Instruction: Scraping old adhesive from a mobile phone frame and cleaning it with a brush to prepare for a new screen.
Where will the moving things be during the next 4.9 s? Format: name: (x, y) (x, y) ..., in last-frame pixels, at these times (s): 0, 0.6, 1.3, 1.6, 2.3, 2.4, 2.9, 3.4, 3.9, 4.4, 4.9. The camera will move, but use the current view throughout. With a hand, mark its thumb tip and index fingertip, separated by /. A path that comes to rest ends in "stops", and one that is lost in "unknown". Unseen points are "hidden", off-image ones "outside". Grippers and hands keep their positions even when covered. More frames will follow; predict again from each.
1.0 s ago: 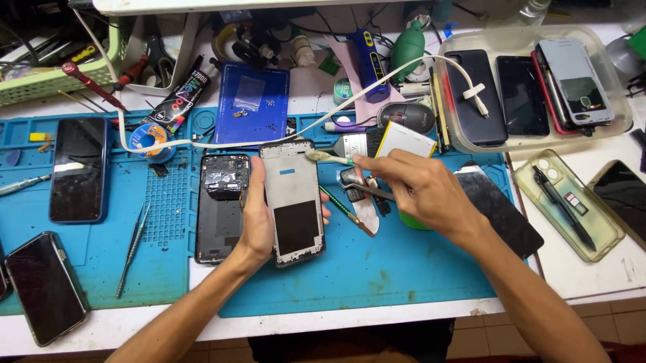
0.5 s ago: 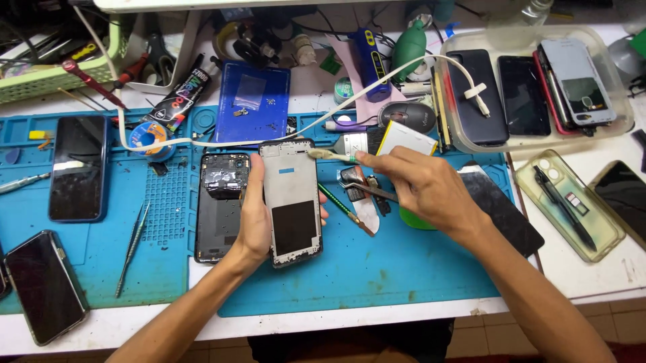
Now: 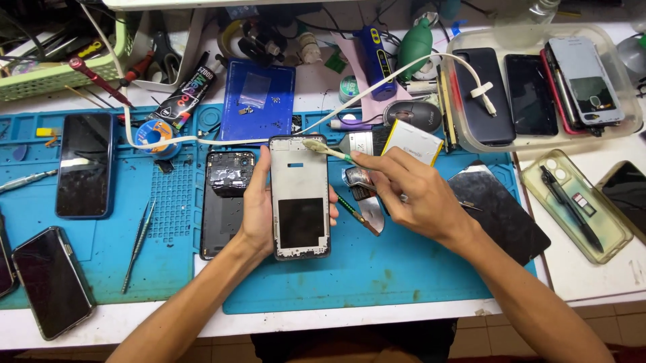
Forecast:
silver phone frame with black patch: (300, 198) (306, 199) (305, 204) (301, 205) (292, 202) (290, 196) (264, 171) (307, 186) stops
green and white toothbrush: (357, 162) (333, 206) (371, 137) (360, 169) stops
green-handled craft knife: (347, 207) (347, 207) (347, 207) (347, 206) (375, 165) (402, 158) (361, 227) (356, 237) (340, 241) (338, 239) (349, 229)
left hand: (262, 150)/(331, 183) (282, 151)/(329, 171) (275, 152)/(336, 174) (267, 149)/(332, 183) (237, 147)/(323, 177) (236, 144)/(320, 179) (215, 139)/(272, 126) (263, 147)/(319, 142) (272, 148)/(324, 145) stops
right hand: (374, 171)/(351, 154) (360, 207)/(329, 206) (390, 155)/(375, 120) (341, 208)/(340, 195) (377, 176)/(369, 170) (384, 170)/(379, 166) (348, 219)/(355, 223) (337, 228)/(335, 224) (325, 231)/(329, 239) (322, 230)/(333, 241) (332, 221)/(331, 224)

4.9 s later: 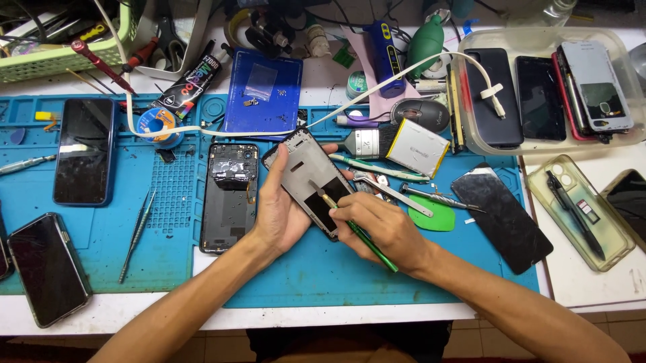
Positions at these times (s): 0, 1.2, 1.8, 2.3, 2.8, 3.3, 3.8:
silver phone frame with black patch: (313, 183) (321, 190) (309, 185) (310, 185) (313, 192) (310, 190) (299, 182)
green-handled craft knife: (355, 228) (376, 255) (359, 226) (364, 227) (375, 224) (390, 207) (397, 194)
left hand: (276, 144)/(332, 142) (258, 155)/(345, 149) (245, 148)/(333, 143) (246, 149)/(335, 144) (250, 151)/(334, 151) (238, 147)/(326, 147) (225, 141)/(308, 137)
right hand: (336, 219)/(335, 222) (344, 269)/(366, 256) (344, 215)/(341, 208) (345, 214)/(346, 217) (354, 205)/(354, 205) (376, 187)/(376, 183) (376, 169)/(355, 178)

